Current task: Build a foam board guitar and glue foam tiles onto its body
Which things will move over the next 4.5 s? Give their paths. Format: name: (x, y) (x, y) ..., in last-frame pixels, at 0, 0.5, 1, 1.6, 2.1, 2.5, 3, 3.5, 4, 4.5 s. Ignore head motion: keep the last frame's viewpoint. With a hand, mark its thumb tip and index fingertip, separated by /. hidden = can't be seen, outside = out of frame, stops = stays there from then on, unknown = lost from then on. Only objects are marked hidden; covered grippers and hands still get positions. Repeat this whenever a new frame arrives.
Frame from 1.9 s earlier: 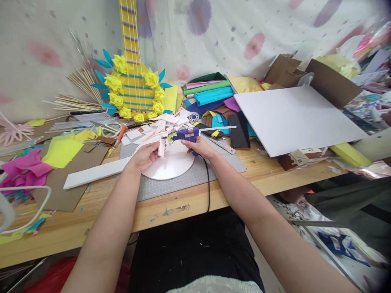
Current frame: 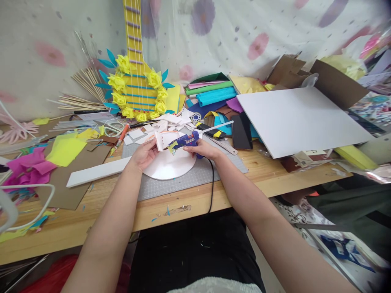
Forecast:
blue hot glue gun: (186, 141) (189, 137) (201, 128) (211, 123) (213, 123) (212, 123) (211, 124) (206, 127) (207, 125) (208, 125)
narrow white foam tile: (159, 142) (163, 144) (164, 145) (188, 139) (189, 141) (189, 147) stops
left hand: (157, 139)/(160, 136) (162, 142)/(165, 140) (163, 142)/(165, 140) (191, 144)/(182, 134) (191, 140)/(181, 133) (189, 153)/(189, 144) (192, 152)/(190, 143) stops
right hand: (182, 149)/(187, 149) (182, 144)/(186, 146) (194, 130)/(195, 136) (205, 120)/(205, 130) (205, 120)/(206, 128) (204, 121)/(205, 129) (202, 123)/(203, 130) stops

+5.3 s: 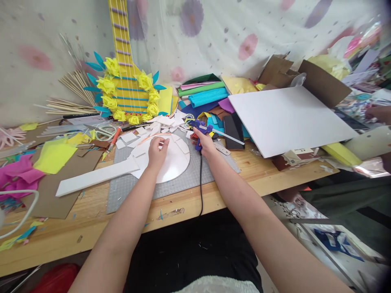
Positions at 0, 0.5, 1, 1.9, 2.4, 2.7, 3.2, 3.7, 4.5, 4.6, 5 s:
blue hot glue gun: (202, 127) (204, 126) (202, 127) (197, 128) (184, 136) (181, 138) (181, 138) (183, 136) (183, 137) stops
small white foam tile: hidden hidden hidden (125, 131) (152, 137) (154, 141) (154, 141) (154, 141) (158, 143) (156, 142) (151, 140)
left hand: (168, 140)/(168, 144) (142, 135)/(142, 141) (127, 140)/(122, 144) (129, 133)/(120, 126) (150, 135)/(153, 136) (151, 138)/(155, 138) (152, 138)/(156, 138) (151, 138)/(155, 139) (154, 140)/(158, 140) (153, 139)/(158, 140) (148, 136)/(155, 138)
right hand: (192, 127)/(195, 131) (196, 125)/(198, 130) (195, 126)/(197, 130) (187, 129)/(190, 133) (177, 141)/(180, 145) (174, 145)/(178, 149) (174, 144)/(181, 149) (175, 142)/(183, 146) (175, 144)/(181, 148) stops

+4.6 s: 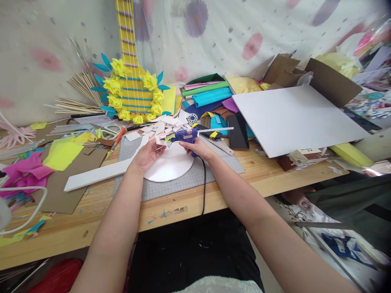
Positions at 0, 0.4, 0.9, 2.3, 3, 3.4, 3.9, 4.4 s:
blue hot glue gun: (186, 135) (185, 137) (204, 127) stops
small white foam tile: (160, 141) (155, 139) (156, 137) (186, 158) stops
left hand: (157, 138)/(161, 138) (151, 135)/(158, 136) (163, 143)/(160, 137) (189, 161)/(193, 155) (190, 162)/(193, 155) (189, 162)/(193, 155) (189, 162)/(193, 155) (175, 146)/(175, 139)
right hand: (178, 143)/(185, 147) (178, 144)/(184, 147) (194, 125)/(195, 132) (196, 125)/(197, 131) stops

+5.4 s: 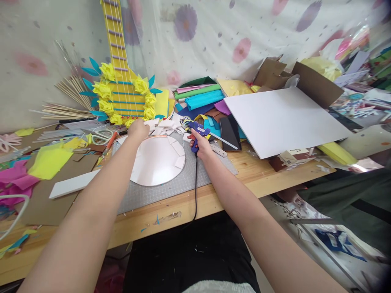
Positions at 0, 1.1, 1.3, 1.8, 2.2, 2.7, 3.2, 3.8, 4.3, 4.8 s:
blue hot glue gun: (199, 129) (188, 134) (187, 133) (177, 143) (176, 143) (179, 139) (179, 139) (175, 146) stops
long angled white foam tile: (152, 124) (139, 139) (141, 139) (150, 148) (151, 149) (152, 150) (152, 148) (147, 147) stops
left hand: (147, 128)/(146, 125) (135, 139)/(136, 140) (134, 139)/(136, 142) (146, 146)/(151, 145) (148, 147)/(152, 146) (149, 148)/(154, 146) (148, 147)/(153, 145) (143, 144)/(148, 142) stops
right hand: (191, 128)/(192, 133) (177, 137)/(180, 141) (176, 138)/(180, 142) (169, 152)/(173, 149) (168, 151)/(172, 150) (170, 146)/(177, 148) (171, 146)/(176, 147) (168, 155)/(171, 149) stops

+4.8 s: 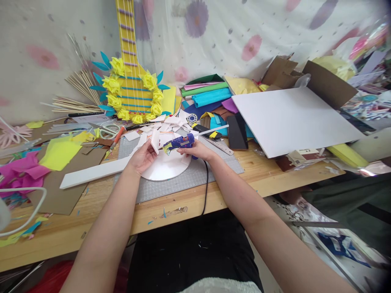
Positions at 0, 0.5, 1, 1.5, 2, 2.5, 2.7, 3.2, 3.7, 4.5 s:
blue hot glue gun: (182, 142) (182, 142) (187, 136) (185, 139) (200, 128) (198, 129) stops
long angled white foam tile: (155, 142) (155, 143) (160, 147) (159, 148) (158, 154) (176, 168) stops
left hand: (151, 139)/(156, 137) (152, 139)/(156, 137) (157, 142)/(160, 141) (157, 141)/(159, 142) (167, 158)/(166, 151) (171, 174)/(173, 167) (171, 175)/(173, 168) (172, 176)/(173, 169) (172, 176)/(174, 168) (161, 163)/(158, 164)
right hand: (176, 151)/(179, 148) (176, 152)/(181, 148) (179, 143)/(184, 145) (178, 147)/(183, 147) (189, 131)/(193, 136) (188, 132)/(192, 137) stops

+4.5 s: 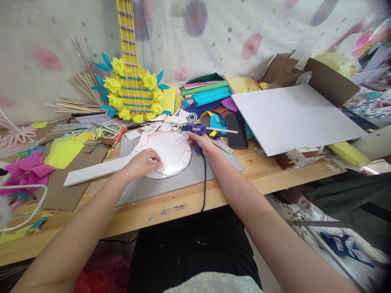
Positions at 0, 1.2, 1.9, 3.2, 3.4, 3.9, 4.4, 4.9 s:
blue hot glue gun: (195, 129) (194, 129) (199, 128) (189, 132) (183, 136) (178, 140) (180, 139) (184, 136)
wide white foam tile: hidden hidden hidden (146, 134) (149, 137) (153, 143) (155, 144) (156, 146)
left hand: (161, 162)/(158, 162) (179, 171)/(171, 167) (155, 144)/(156, 146) (141, 128)/(149, 131) (141, 132)/(151, 134) (147, 136)/(156, 137) (149, 136)/(158, 136) (150, 138)/(158, 138)
right hand: (186, 132)/(190, 135) (185, 133)/(188, 136) (189, 128)/(192, 133) (181, 139)/(182, 141) (176, 143)/(179, 146) (171, 148)/(177, 150) (173, 146)/(179, 147) (176, 143)/(179, 143)

